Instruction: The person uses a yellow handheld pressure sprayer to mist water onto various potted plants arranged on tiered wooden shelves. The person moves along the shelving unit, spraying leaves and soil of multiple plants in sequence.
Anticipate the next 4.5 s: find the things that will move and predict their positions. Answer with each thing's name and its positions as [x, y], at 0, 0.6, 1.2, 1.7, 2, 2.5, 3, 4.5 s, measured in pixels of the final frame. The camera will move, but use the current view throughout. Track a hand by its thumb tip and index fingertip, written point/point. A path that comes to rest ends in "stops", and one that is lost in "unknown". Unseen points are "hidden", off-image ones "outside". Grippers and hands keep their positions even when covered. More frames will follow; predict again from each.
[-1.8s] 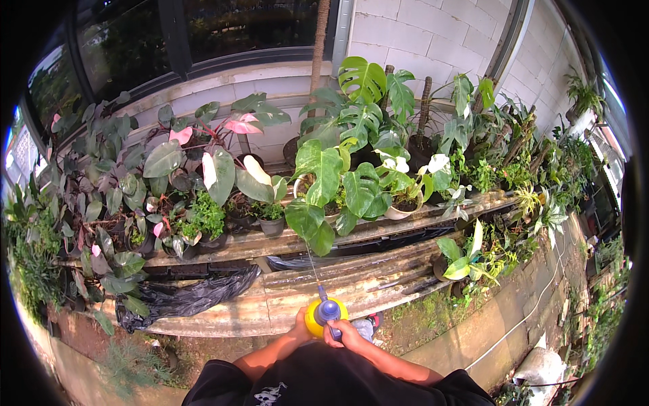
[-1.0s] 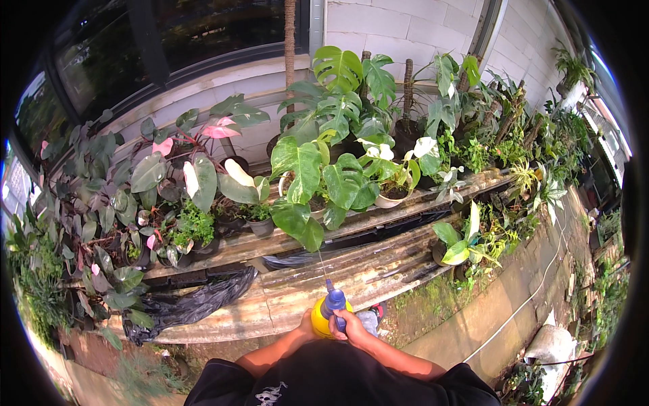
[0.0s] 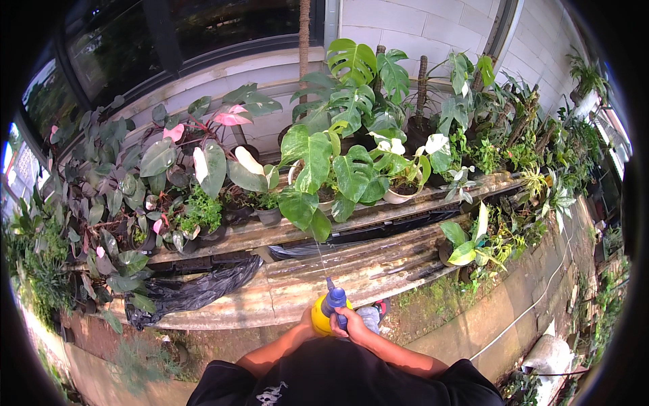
yellow pressure sprayer with blue top: [332, 311] [332, 313] [337, 314] [336, 312] [340, 305] [354, 302] [357, 303] [399, 296]
left hand: [318, 302]/[338, 306] [321, 305]/[339, 309] [326, 307]/[341, 309] [318, 301]/[336, 304] [320, 292]/[339, 296] [339, 289]/[357, 296] [344, 289]/[360, 297] [374, 295]/[390, 291]
right hand: [338, 308]/[334, 327] [339, 308]/[334, 327] [345, 311]/[335, 330] [342, 315]/[333, 334] [346, 312]/[336, 331] [357, 307]/[343, 325] [358, 309]/[345, 327] [415, 293]/[411, 313]

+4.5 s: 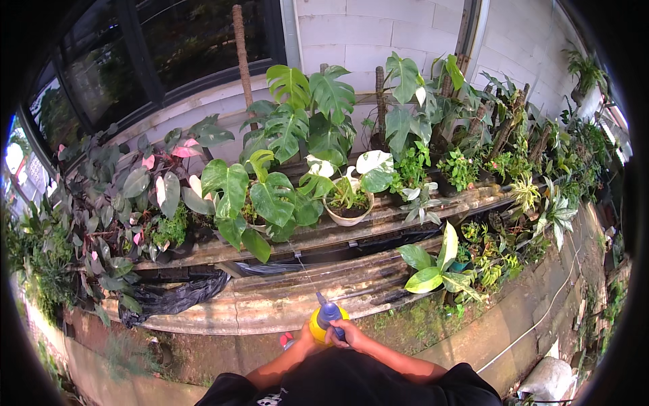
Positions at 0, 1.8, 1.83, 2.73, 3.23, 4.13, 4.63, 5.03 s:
yellow pressure sprayer with blue top: [329, 321] [350, 319] [348, 320] [356, 322] [348, 340] [419, 398] [479, 394] [509, 365]
left hand: [310, 317]/[330, 315] [334, 312]/[354, 311] [333, 315]/[353, 314] [340, 314]/[359, 319] [332, 329]/[348, 335] [400, 376]/[409, 383] [498, 386]/[496, 381] [533, 357]/[524, 362]
right hand: [333, 321]/[329, 341] [356, 319]/[350, 341] [355, 321]/[349, 343] [364, 325]/[354, 344] [360, 341]/[350, 360] outside [464, 391]/[453, 403] [490, 365]/[482, 377]

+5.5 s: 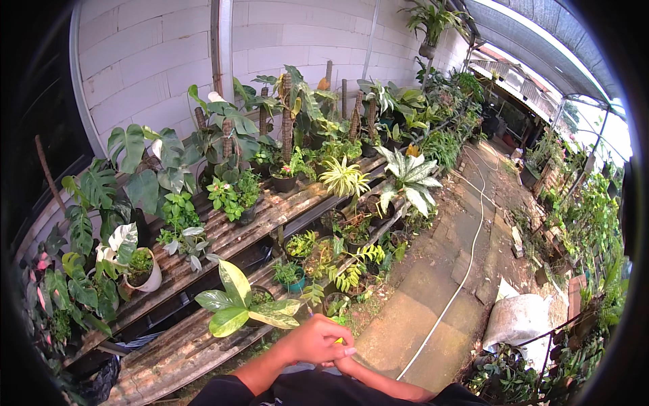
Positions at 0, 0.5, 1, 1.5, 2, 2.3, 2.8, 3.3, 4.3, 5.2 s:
yellow pressure sprayer with blue top: [335, 350] [333, 319] [350, 317] [350, 322] [338, 336] [338, 336] [330, 339] [331, 331] [327, 341] [327, 330]
left hand: [353, 351]/[349, 349] [374, 283]/[365, 267] [364, 299]/[359, 297] [374, 304]/[363, 307] [365, 324]/[352, 322] [361, 318]/[353, 320] [365, 320]/[352, 317] [345, 307]/[345, 317] [356, 326]/[348, 321] [371, 320]/[363, 309]
right hand: [325, 348]/[322, 363] [333, 319]/[332, 335] [342, 320]/[341, 337] [342, 328]/[341, 343] [338, 334]/[336, 348] [334, 335]/[335, 349] [330, 333]/[328, 347] [327, 333]/[326, 347] [333, 334]/[328, 351] [333, 338]/[328, 344]

